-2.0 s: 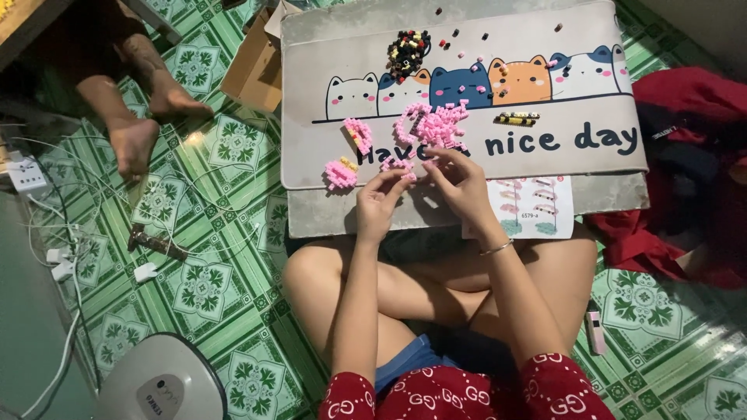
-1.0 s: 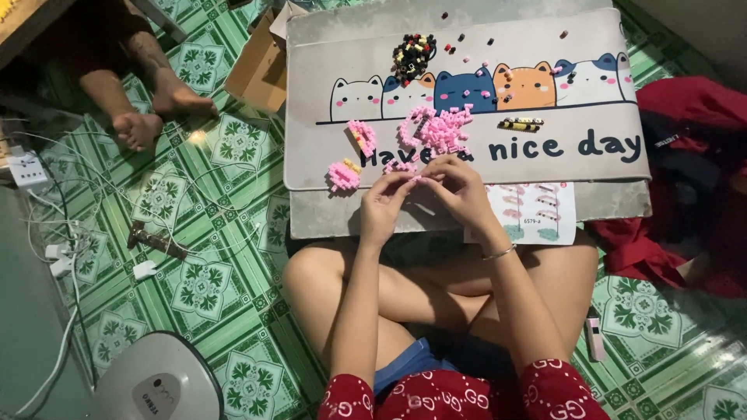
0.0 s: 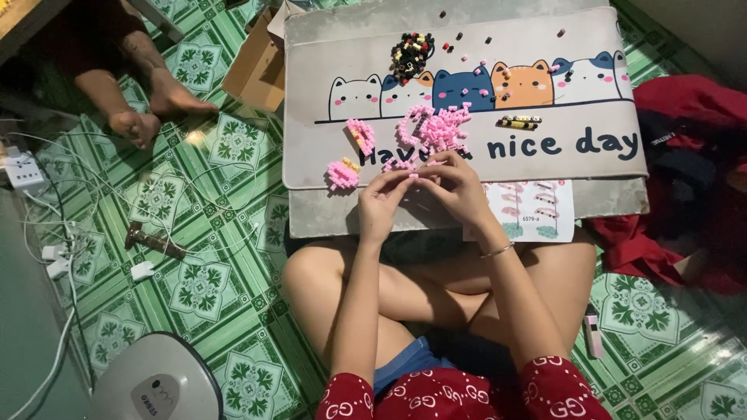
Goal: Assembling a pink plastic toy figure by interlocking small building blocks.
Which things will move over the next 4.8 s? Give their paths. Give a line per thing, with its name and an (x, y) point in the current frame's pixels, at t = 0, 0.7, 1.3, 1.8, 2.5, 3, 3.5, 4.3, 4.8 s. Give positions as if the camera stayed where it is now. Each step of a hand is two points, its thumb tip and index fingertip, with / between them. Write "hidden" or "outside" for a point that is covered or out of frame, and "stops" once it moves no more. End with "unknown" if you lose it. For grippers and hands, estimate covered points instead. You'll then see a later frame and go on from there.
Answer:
left hand: (416, 180)/(413, 171) (420, 186)/(418, 180) (410, 182)/(401, 159) (415, 180)/(413, 165) (419, 183)/(416, 174) (416, 185)/(416, 176) (419, 185)/(418, 177) (413, 178)/(409, 169) (417, 183)/(415, 173)
right hand: (418, 182)/(415, 172) (422, 186)/(421, 179) (435, 165)/(433, 143) (423, 178)/(422, 165) (422, 179)/(419, 168) stops

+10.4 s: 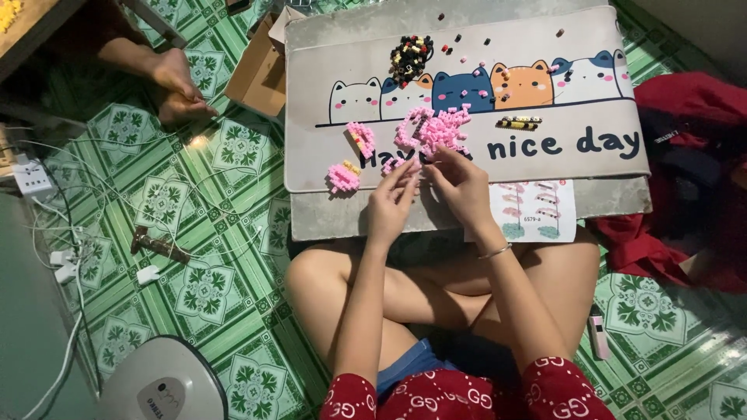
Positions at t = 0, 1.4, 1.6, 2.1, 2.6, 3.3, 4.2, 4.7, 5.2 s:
pink block assembly: (397, 166) (410, 179) (412, 180) (413, 175) (412, 176) (413, 182) (411, 176) (410, 172) (408, 170)
left hand: (416, 181)/(414, 158) (411, 184)/(411, 176) (410, 185)/(412, 177) (422, 191)/(409, 169) (422, 188)/(416, 181) (421, 191)/(417, 185) (423, 191)/(418, 177) stops
right hand: (427, 169)/(432, 145) (419, 182)/(416, 176) (421, 182)/(417, 175) (425, 176)/(422, 167) (425, 175)/(423, 168) (428, 176)/(423, 171) (427, 176)/(421, 171) (428, 168)/(427, 154) (424, 167)/(427, 145)

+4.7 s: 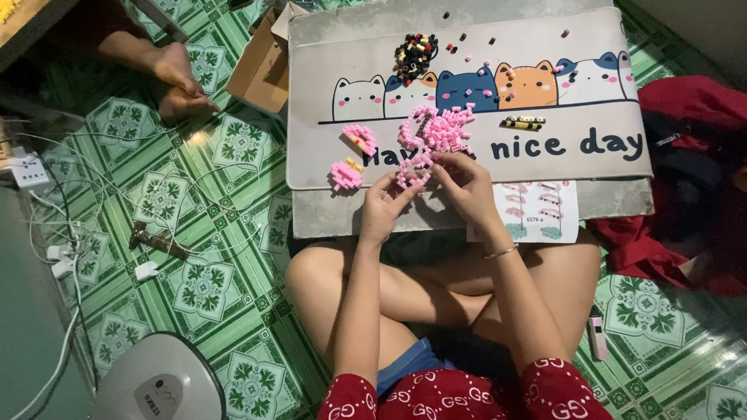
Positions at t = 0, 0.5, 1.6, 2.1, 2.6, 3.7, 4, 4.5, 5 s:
pink block assembly: (413, 170) (412, 168) (408, 165) (416, 163) (422, 159) stops
right hand: (431, 167)/(430, 152) (428, 166)/(430, 144) (430, 165)/(433, 145) (433, 167)/(431, 156) (419, 180)/(419, 175) (421, 179)/(422, 167) stops

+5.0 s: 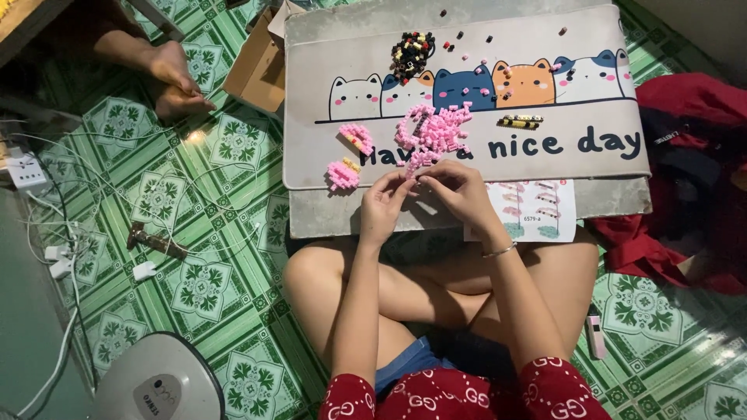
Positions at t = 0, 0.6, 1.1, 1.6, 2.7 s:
right hand: (421, 178)/(417, 172) (417, 181)/(412, 171) (423, 168)/(427, 145) (420, 177)/(417, 166) (423, 176)/(421, 163)

